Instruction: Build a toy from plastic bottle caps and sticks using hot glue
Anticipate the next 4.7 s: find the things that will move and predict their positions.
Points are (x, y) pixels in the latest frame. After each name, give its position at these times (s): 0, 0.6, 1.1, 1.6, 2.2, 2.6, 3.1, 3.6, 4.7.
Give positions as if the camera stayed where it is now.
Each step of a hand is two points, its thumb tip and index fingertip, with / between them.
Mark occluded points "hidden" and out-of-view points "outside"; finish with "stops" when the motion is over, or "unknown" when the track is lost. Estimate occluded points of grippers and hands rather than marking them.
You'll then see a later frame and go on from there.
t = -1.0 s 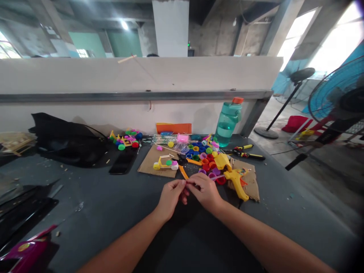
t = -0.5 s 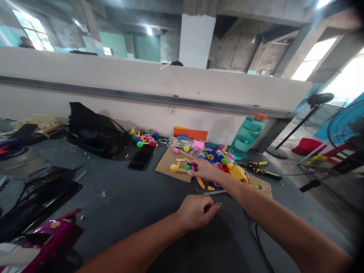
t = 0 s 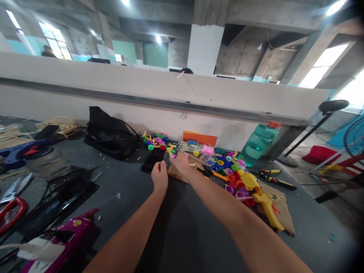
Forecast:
small pink clay lump: hidden hidden (212, 180) (210, 175) (207, 173) (208, 173) stops
right hand: (173, 159)/(175, 158) (189, 172)/(191, 169) (214, 179)/(211, 182) (219, 177)/(214, 168) (209, 173)/(206, 173) (210, 173)/(205, 171) (209, 171)/(203, 170) (206, 173)/(201, 165) (207, 173)/(206, 170)

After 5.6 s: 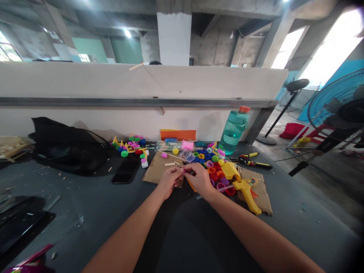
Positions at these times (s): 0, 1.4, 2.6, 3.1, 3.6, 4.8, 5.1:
small pink clay lump: (184, 171) hidden hidden hidden hidden (173, 176) (176, 176)
left hand: (184, 169)/(182, 175) (180, 166)/(182, 177) (169, 162)/(184, 157) unknown
right hand: (185, 172)/(182, 170) (182, 177)/(176, 165) (166, 203)/(169, 170) (167, 202)/(170, 169) (164, 210)/(168, 173) (175, 183)/(170, 172) (177, 178)/(176, 176)

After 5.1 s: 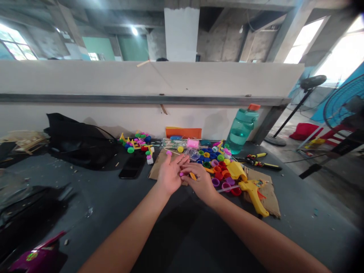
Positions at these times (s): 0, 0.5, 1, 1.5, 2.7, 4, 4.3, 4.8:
small pink clay lump: (181, 174) (190, 165) (183, 163) (183, 163) (186, 168) (183, 181) stops
left hand: (171, 153)/(185, 152) (192, 166)/(191, 169) (183, 162)/(184, 164) (182, 163)/(183, 164) (185, 165)/(186, 169) (184, 159)/(184, 160) (191, 165)/(191, 172) (194, 168)/(191, 169)
right hand: (182, 175)/(181, 173) (192, 167)/(191, 165) (195, 165)/(193, 157) (194, 170)/(192, 159) (193, 172)/(192, 160) (184, 180)/(184, 178) (183, 186)/(180, 184) (183, 189)/(180, 183)

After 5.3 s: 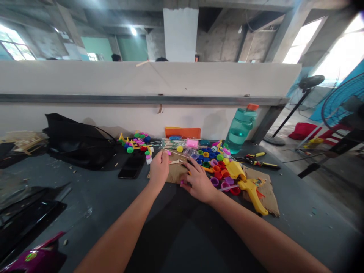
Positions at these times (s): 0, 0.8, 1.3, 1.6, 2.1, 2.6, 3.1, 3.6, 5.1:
small pink clay lump: (182, 184) (189, 168) (186, 168) (187, 169) (187, 172) (187, 171) stops
left hand: (167, 152)/(170, 160) (186, 164)/(187, 171) (188, 168)/(189, 171) stops
right hand: (183, 184)/(182, 180) (190, 168)/(188, 166) (189, 169)/(186, 166) (189, 169)/(186, 166) (187, 172)/(185, 169) (189, 171)/(187, 169) (188, 171)/(184, 169) (189, 171)/(186, 169) (190, 169)/(187, 167)

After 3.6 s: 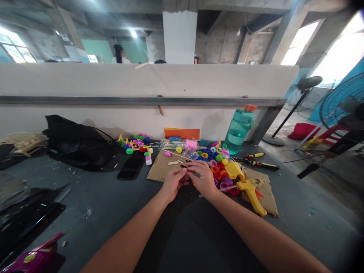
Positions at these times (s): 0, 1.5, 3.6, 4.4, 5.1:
left hand: (186, 169)/(188, 174) (187, 168)/(188, 171) (182, 164)/(189, 155) (179, 164)/(185, 154) (179, 160)/(183, 152)
right hand: (188, 171)/(185, 170) (189, 170)/(186, 167) (169, 196)/(173, 159) (169, 206)/(166, 170) (169, 195)/(167, 166)

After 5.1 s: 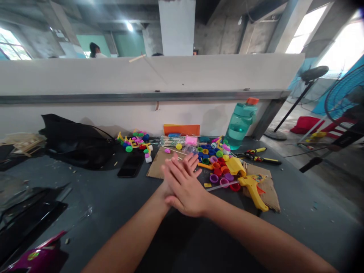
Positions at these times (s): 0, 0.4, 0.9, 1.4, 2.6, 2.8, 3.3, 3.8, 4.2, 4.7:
left hand: (178, 157)/(182, 148) (178, 154)/(186, 145) (176, 151)/(192, 151) (175, 148)/(188, 152) (185, 160)/(186, 162) stops
right hand: (168, 192)/(166, 163) (169, 181)/(166, 155) (185, 167)/(184, 149) (181, 165)/(181, 164) (186, 162)/(184, 160) stops

